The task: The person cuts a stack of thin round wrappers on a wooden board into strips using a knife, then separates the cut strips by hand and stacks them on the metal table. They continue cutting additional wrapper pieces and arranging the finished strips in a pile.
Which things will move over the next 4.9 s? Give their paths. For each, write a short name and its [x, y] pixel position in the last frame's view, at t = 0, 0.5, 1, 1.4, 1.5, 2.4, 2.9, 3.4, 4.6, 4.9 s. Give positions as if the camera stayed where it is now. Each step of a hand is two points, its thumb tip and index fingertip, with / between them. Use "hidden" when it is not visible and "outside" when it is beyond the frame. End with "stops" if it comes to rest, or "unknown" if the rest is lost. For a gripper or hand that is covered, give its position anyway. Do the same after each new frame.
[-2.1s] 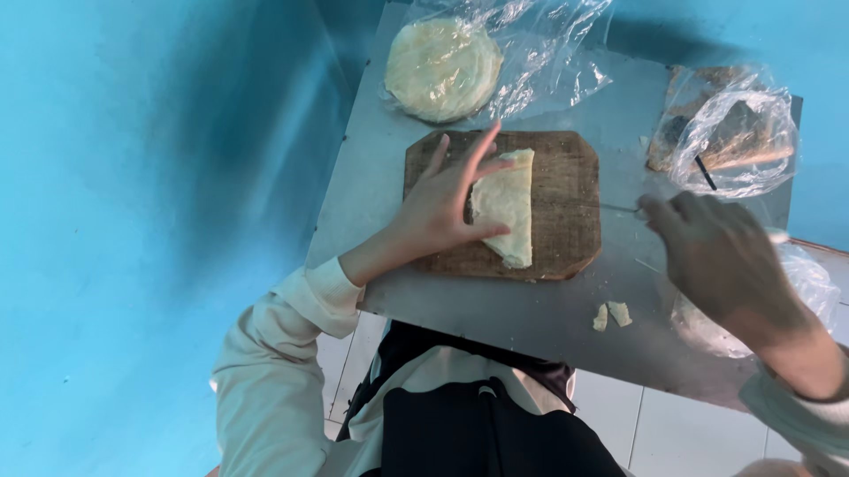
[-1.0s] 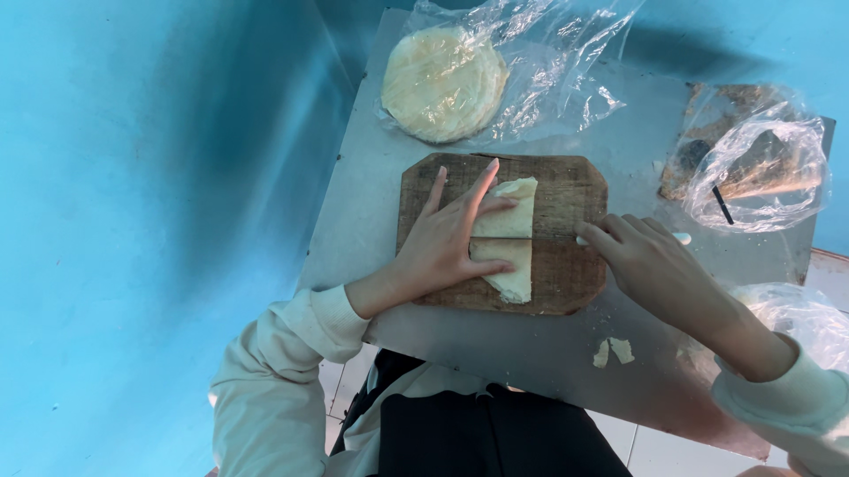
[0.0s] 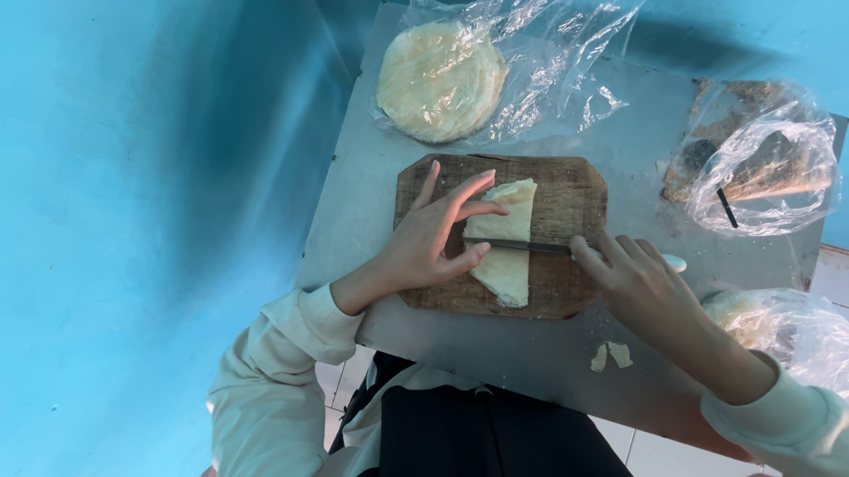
white-handled knife: [570, 250] [581, 246] [554, 243] [562, 246] [551, 241] [555, 238] [554, 235] [557, 234] [537, 230] [540, 225]
wedge-shaped stack of wrappers: [504, 211] [510, 209] [512, 211] [509, 208] [507, 206] [506, 202] [504, 199] [502, 194] [501, 189] [505, 187]
wedge-shaped stack of wrappers: [503, 273] [507, 270] [508, 269] [505, 267] [501, 266] [501, 261] [500, 258] [501, 256] [501, 243] [502, 237]
left hand: [486, 252]/[489, 170] [511, 276]/[510, 177] [518, 276]/[498, 163] [513, 273]/[495, 162] [511, 270]/[493, 161] [511, 265]/[492, 155] [509, 263]/[493, 151] [508, 259]/[492, 149] [505, 254]/[490, 144] [507, 250]/[493, 141]
right hand: [611, 278]/[580, 239] [621, 273]/[582, 238] [596, 255]/[569, 240] [599, 255]/[582, 247] [597, 256]/[574, 246] [590, 245]/[574, 236] [584, 243]/[573, 235] [585, 245]/[578, 234] [576, 250]/[552, 228] [570, 244]/[563, 229]

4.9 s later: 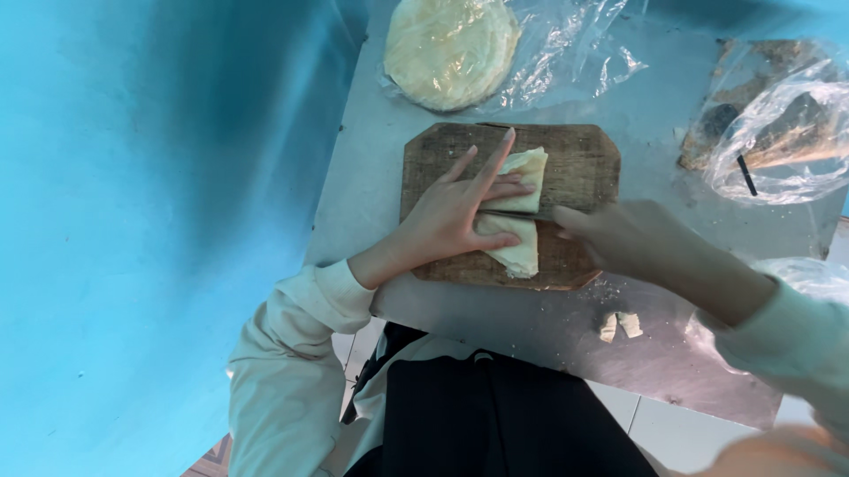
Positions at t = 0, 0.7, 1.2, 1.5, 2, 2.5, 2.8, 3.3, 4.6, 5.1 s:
white-handled knife: [552, 219] [580, 220] [727, 264] [678, 241] [664, 214] [665, 211] [654, 212] [540, 134] [515, 147] [518, 146]
wedge-shaped stack of wrappers: [517, 183] [516, 175] [515, 171] [513, 163] [511, 158] [509, 147] [492, 139] [488, 148] [470, 142] [480, 137]
wedge-shaped stack of wrappers: [513, 245] [518, 241] [522, 231] [522, 231] [522, 231] [522, 231] [522, 231] [522, 231] [513, 221] [509, 213]
left hand: [517, 247]/[508, 135] [520, 242]/[510, 128] [515, 208]/[532, 145] [509, 174]/[505, 121] [520, 168]/[514, 130] [521, 139]/[518, 86] [491, 124]/[481, 69] [476, 148]/[459, 91] [452, 132]/[421, 95] [475, 139]/[450, 89]
right hand: [582, 240]/[576, 224] [608, 251]/[586, 218] [725, 279]/[748, 274] [669, 248]/[690, 266] [649, 225]/[674, 234] [649, 219]/[675, 233] [641, 229]/[657, 239] [565, 155]/[559, 122] [494, 201]/[509, 183] [547, 165]/[541, 135]

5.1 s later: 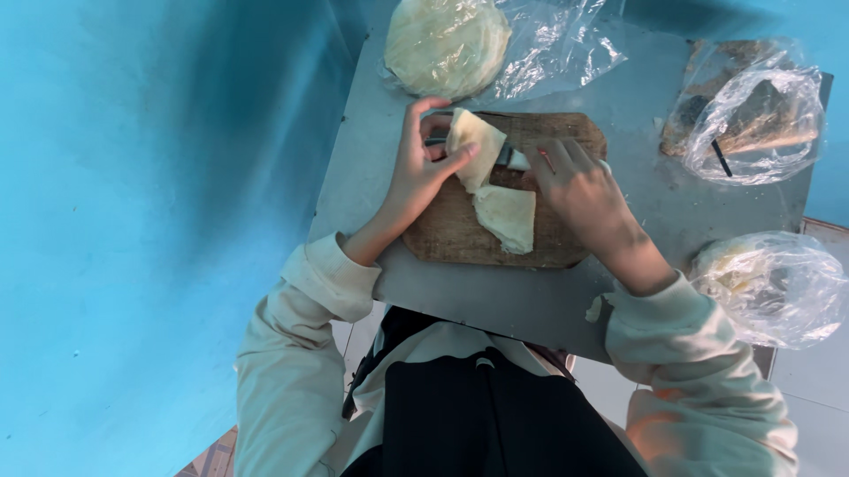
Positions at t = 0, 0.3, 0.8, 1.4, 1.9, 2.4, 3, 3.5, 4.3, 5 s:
white-handled knife: [511, 158] [603, 161] [561, 174] [551, 177] [538, 180] [504, 163] [498, 162] [424, 191] [360, 180] [356, 188]
wooden cutting board: [503, 189] [503, 189] [503, 189] [503, 189] [503, 189] [503, 189] [497, 192] [433, 219] [377, 199] [386, 201]
wedge-shaped stack of wrappers: [475, 148] [485, 149] [484, 151] [481, 150] [480, 143] [411, 96] [392, 243] [360, 321] [361, 328] [329, 293]
wedge-shaped stack of wrappers: [508, 216] [508, 216] [508, 216] [508, 216] [508, 216] [508, 216] [508, 216] [437, 246] [400, 204] [400, 210]
left hand: [470, 149]/[445, 103] [482, 151]/[461, 96] [481, 153]/[465, 97] [478, 152]/[462, 101] [475, 145]/[456, 93] [399, 100]/[396, 59] [382, 247]/[380, 220] [351, 324]/[350, 299] [351, 328]/[351, 301] [311, 295]/[321, 258]
right hand: [539, 176]/[533, 147] [615, 174]/[628, 164] [589, 189]/[560, 170] [577, 194]/[556, 179] [568, 189]/[537, 175] [552, 181]/[512, 150] [576, 209]/[599, 156] [514, 208]/[513, 153] [428, 123]/[402, 84] [417, 198]/[403, 166]

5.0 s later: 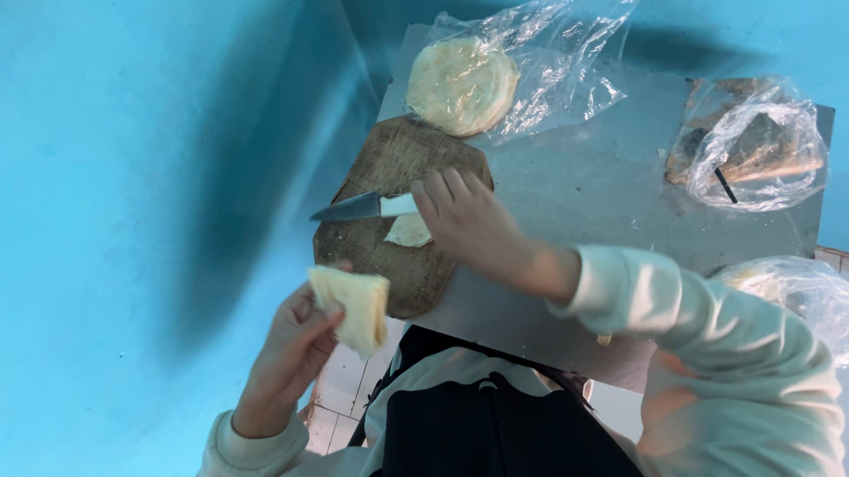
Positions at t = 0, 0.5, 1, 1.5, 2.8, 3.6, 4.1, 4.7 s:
white-handled knife: [381, 205] [358, 259] [372, 230] [376, 211] stops
wedge-shaped stack of wrappers: [353, 305] [345, 183] [364, 182] [492, 207] [581, 238] [581, 244] stops
left hand: [336, 305]/[346, 272] [321, 195]/[332, 179] [341, 185]/[351, 171] [469, 206]/[483, 190] [550, 243]/[562, 235] [551, 257]/[572, 245] [555, 256]/[569, 243] [539, 244]/[548, 241]
right hand: [438, 216]/[425, 186] [384, 300]/[351, 257] [376, 278]/[387, 260] [491, 319]/[508, 305] [604, 235]/[609, 215] [585, 251]/[593, 241] [587, 249]/[590, 226] [587, 250]/[594, 225]

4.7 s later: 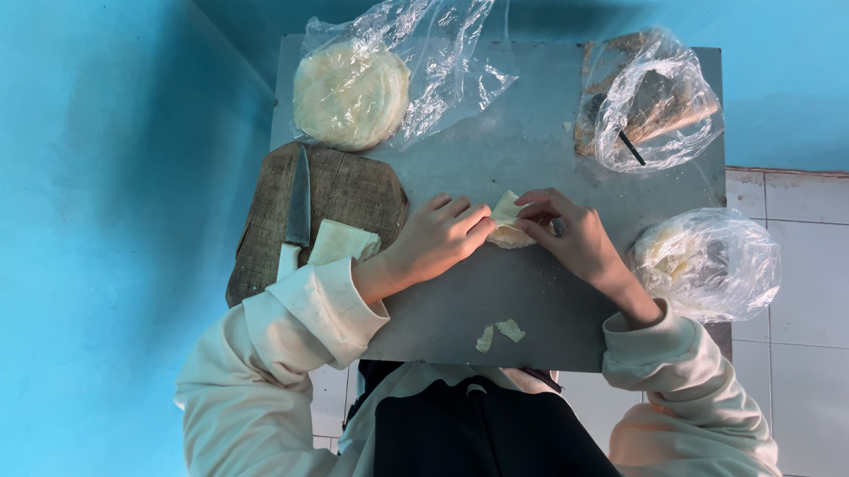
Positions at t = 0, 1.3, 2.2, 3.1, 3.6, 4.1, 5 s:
thin wrapper piece: hidden hidden [540, 179] [534, 188] [523, 200] [535, 186] [564, 203]
thin wrapper piece: hidden hidden hidden hidden hidden [506, 213] [487, 211]
left hand: [474, 230]/[482, 225] [481, 222]/[484, 211] [478, 234]/[490, 219] [526, 197]/[515, 181] [517, 191]/[515, 179] [515, 213]/[512, 198] [497, 202]/[495, 197]
right hand: [522, 225]/[524, 200] [523, 205]/[521, 180] [576, 163]/[586, 136] [559, 173]/[562, 147] [548, 170]/[526, 173] [547, 179]/[534, 165] [600, 225]/[585, 187]

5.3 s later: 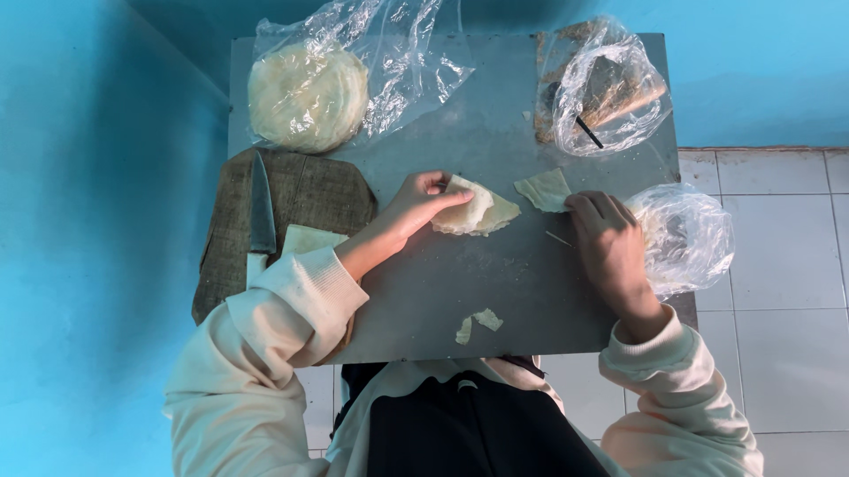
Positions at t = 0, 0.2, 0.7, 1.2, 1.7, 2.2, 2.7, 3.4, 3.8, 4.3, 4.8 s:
thin wrapper piece: [544, 191] [543, 190] [567, 213] [529, 220] [531, 217] [525, 209] [594, 212] [558, 255] [581, 167] [554, 206] [556, 204]
thin wrapper piece: [463, 207] [462, 208] [489, 216] [507, 244] [491, 242] [488, 232] [455, 165] [455, 173] stops
left hand: [468, 194]/[466, 191] [469, 196]/[467, 195] [513, 239]/[514, 215] [517, 253]/[515, 241] [504, 229]/[510, 234] [502, 222]/[511, 217] [469, 174]/[483, 172] [479, 202]/[475, 179] [478, 194]/[478, 181] stops
right hand: [574, 211]/[570, 202] [572, 208]/[573, 197] [576, 195]/[560, 191] [543, 204]/[534, 198] [550, 203]/[537, 200] [550, 207]/[546, 191] [606, 207]/[604, 191] [564, 233]/[543, 227] [594, 151]/[585, 138] [551, 198]/[543, 179] [558, 191]/[568, 161]

